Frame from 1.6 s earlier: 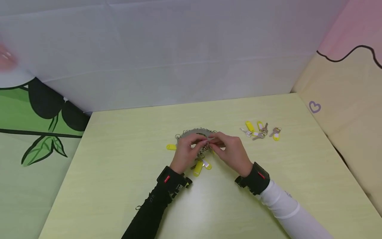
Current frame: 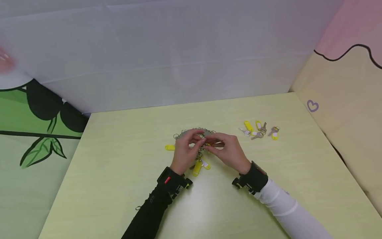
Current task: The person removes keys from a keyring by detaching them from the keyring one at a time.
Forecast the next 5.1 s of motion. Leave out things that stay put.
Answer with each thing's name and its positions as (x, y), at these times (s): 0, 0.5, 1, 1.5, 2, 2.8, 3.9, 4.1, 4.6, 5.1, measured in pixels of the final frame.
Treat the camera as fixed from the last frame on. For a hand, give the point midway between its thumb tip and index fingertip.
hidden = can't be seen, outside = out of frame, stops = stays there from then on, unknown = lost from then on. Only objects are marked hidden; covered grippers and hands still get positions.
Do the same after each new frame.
grey metal key organizer disc with small rings: (195, 141) (195, 141) (195, 142) (195, 141) (195, 142) (196, 141) (197, 140) (199, 140) (198, 141) (203, 140)
key with yellow tag: hidden hidden hidden hidden (215, 146) (252, 128) (253, 127) stops
key with yellow tag: (197, 167) (197, 167) (197, 167) (197, 167) (197, 167) (197, 167) (197, 167) (197, 167) (197, 167) (210, 155)
left hand: (200, 137) (201, 138) (201, 138) (200, 138) (199, 137) (205, 144) (206, 149) (199, 149) (196, 154) (200, 148)
right hand: (199, 144) (199, 144) (199, 145) (199, 146) (206, 139) (246, 126) (238, 127) (231, 129) (217, 136) (205, 156)

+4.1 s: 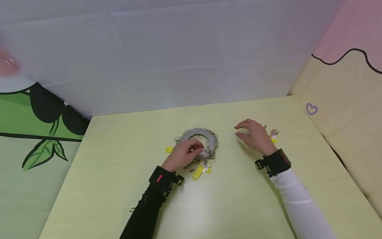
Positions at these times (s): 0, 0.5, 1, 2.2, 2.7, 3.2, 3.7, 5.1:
key with yellow tag: (198, 172) (198, 172) (209, 157) (218, 147) (221, 144) hidden hidden hidden
left hand: (199, 151) (195, 157) (200, 150) (206, 153) (206, 151) stops
right hand: (230, 132) (217, 139) (204, 158) (207, 151) (208, 148) (207, 147) stops

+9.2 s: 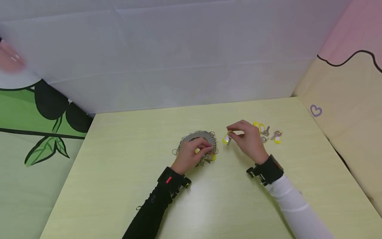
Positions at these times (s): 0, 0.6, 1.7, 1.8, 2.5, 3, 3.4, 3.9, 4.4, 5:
grey metal key organizer disc with small rings: (198, 146) (198, 146) (199, 145) (199, 145) (208, 146) (197, 142) stops
key with yellow tag: (227, 139) (247, 124) stops
key with yellow tag: (213, 158) (213, 158) hidden hidden (217, 160) (226, 142) (218, 143) (219, 146) (217, 148) (215, 149)
left hand: (206, 149) (208, 152) (206, 155) (202, 157) (204, 147) (198, 140) (205, 148) (204, 145) stops
right hand: (222, 132) (244, 127) (211, 160) (212, 160) (210, 165) (214, 149) (216, 146) (211, 145) unknown

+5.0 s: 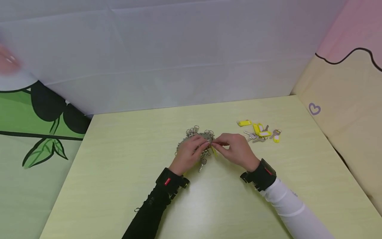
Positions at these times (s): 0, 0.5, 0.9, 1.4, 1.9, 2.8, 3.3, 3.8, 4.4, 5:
right hand: (207, 145) (209, 143) (213, 140) (214, 140) (210, 142) stops

